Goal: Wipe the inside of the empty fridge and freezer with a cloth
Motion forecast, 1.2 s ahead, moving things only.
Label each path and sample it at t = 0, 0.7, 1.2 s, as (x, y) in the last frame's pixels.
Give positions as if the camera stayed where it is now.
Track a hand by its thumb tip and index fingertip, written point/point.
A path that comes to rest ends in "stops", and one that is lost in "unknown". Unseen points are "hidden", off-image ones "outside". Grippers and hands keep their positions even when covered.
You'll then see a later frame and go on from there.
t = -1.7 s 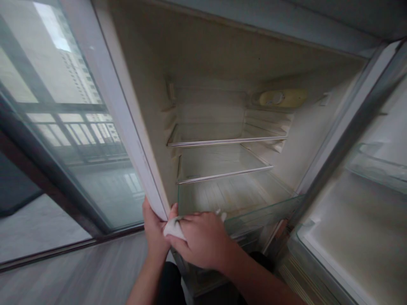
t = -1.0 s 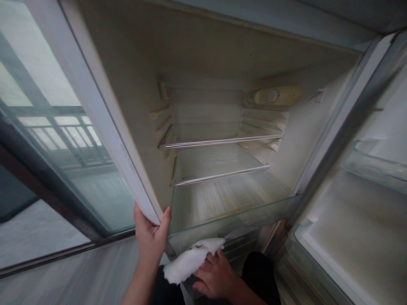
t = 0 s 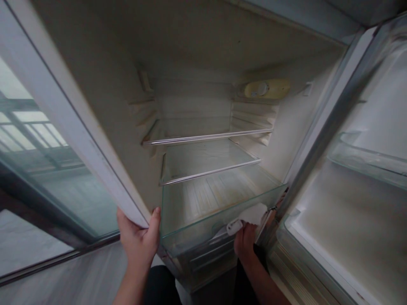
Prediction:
white cleaning cloth: (248, 218) (178, 246) (220, 226)
right hand: (236, 228)/(232, 223) (165, 262)/(180, 240) (205, 231)/(221, 221)

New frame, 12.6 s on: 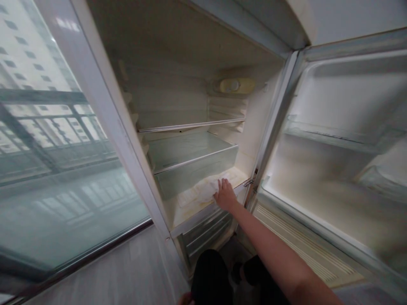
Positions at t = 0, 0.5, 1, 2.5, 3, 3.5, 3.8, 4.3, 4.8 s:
white cleaning cloth: (210, 189) (212, 279) (251, 263) (297, 255) (299, 207) (301, 161) (302, 134) (306, 132) (311, 133)
right hand: (215, 193)/(218, 181) (221, 281)/(212, 257) (262, 260)/(254, 244) unknown

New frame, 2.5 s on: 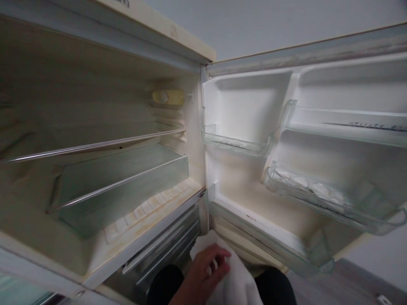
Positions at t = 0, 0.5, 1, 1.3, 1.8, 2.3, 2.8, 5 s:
white cleaning cloth: (229, 271) (225, 219) (221, 172) (219, 145) (220, 144) (221, 145) (233, 154) hidden
left hand: (226, 267)/(229, 259) (220, 221)/(226, 209) (229, 223)/(228, 215) (226, 222)/(226, 213) (226, 222)/(226, 213) (227, 221)/(227, 213) (227, 221)/(228, 213) (227, 223)/(228, 206)

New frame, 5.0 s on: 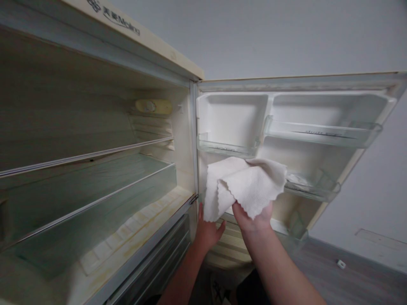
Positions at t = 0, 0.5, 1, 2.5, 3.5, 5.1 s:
white cleaning cloth: hidden (246, 184) hidden (221, 131) (234, 141) hidden

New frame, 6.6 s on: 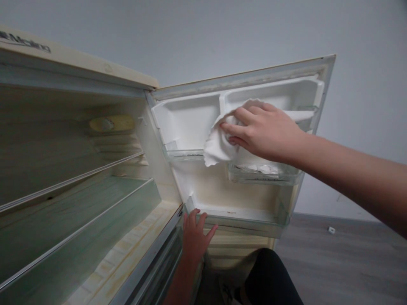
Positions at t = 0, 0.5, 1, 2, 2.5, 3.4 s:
white cleaning cloth: (230, 134) (292, 123) (252, 130) (313, 143) (266, 145) hidden
right hand: (232, 140)/(224, 128) (289, 147)/(278, 124) (234, 159)/(225, 135) (289, 145)/(289, 135) (249, 137)/(251, 135) unknown

